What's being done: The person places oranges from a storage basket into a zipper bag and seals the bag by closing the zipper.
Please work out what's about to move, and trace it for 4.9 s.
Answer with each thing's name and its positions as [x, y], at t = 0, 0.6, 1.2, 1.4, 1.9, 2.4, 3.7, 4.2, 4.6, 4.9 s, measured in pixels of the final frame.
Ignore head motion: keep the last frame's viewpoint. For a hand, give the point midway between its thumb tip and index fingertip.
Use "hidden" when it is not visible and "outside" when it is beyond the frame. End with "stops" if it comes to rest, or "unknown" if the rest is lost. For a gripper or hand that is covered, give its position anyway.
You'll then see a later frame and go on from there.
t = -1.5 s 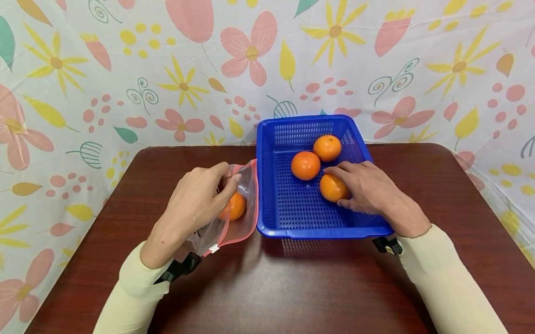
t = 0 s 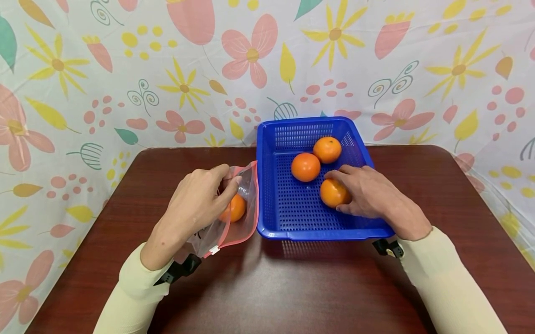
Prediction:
orange: [334, 192] [335, 191] [335, 190] [335, 189] [335, 187] [332, 188] [319, 198] [305, 199] [299, 199] [293, 201]
right hand: [340, 193] [340, 192] [340, 189] [341, 189] [341, 188] [337, 190] [324, 201] [310, 203] [302, 205] [297, 205]

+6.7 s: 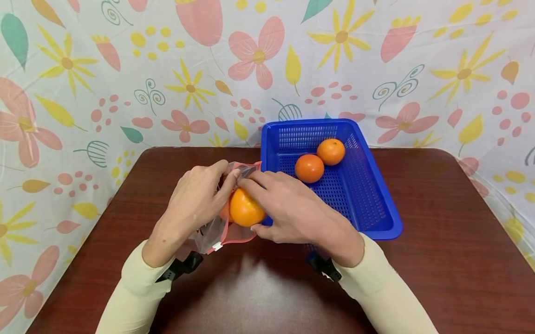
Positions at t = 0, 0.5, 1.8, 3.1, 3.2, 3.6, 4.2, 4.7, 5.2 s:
orange: [247, 207] [236, 213] [212, 224] stops
right hand: [253, 207] [244, 214] [226, 227] [247, 218] [248, 218] [250, 215] [259, 200] [274, 181] [289, 161]

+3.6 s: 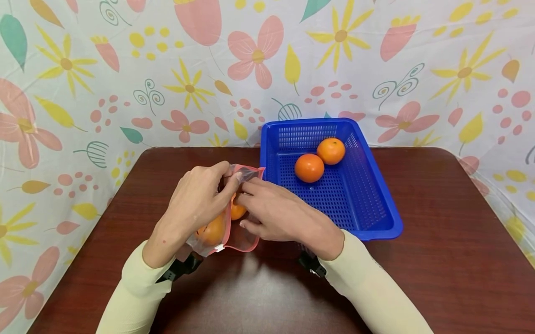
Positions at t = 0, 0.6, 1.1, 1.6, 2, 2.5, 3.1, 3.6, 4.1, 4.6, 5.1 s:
right hand: [250, 216] [259, 200] [273, 181] [289, 161] [301, 146] [305, 146] [308, 162] [308, 168] stops

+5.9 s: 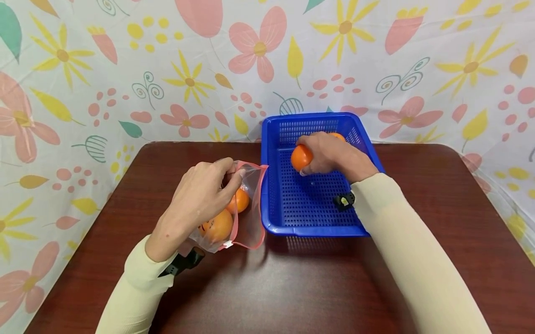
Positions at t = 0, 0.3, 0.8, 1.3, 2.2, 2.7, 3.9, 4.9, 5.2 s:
reddish orange: [303, 158] [302, 153] [297, 151] [294, 157] [291, 167] [277, 181] [248, 199] [231, 202] [225, 204]
right hand: [307, 159] [306, 155] [300, 152] [296, 159] [292, 171] [277, 183] [249, 199] [231, 200] [227, 199]

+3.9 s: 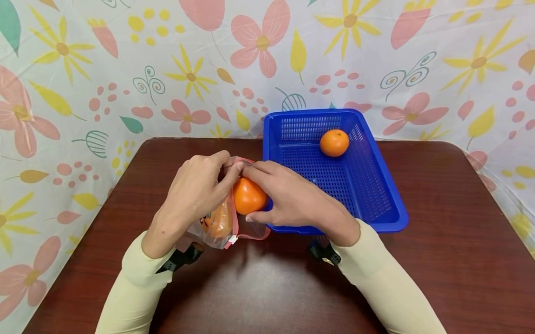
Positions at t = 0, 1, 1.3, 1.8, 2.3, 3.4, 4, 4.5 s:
reddish orange: [250, 196] [232, 199] [226, 201] [230, 201] hidden [237, 194] stops
right hand: [251, 196] [232, 197] [228, 196] [231, 192] [230, 188] [240, 192] [247, 193] [252, 188]

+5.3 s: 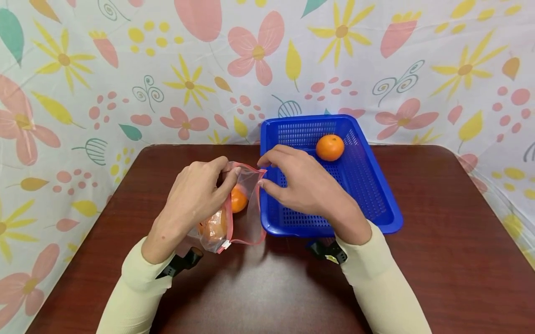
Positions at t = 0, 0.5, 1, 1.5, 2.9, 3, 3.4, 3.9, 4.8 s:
right hand: [268, 175] [286, 164] [307, 146] [321, 136] [329, 148] [330, 149] [330, 154] stops

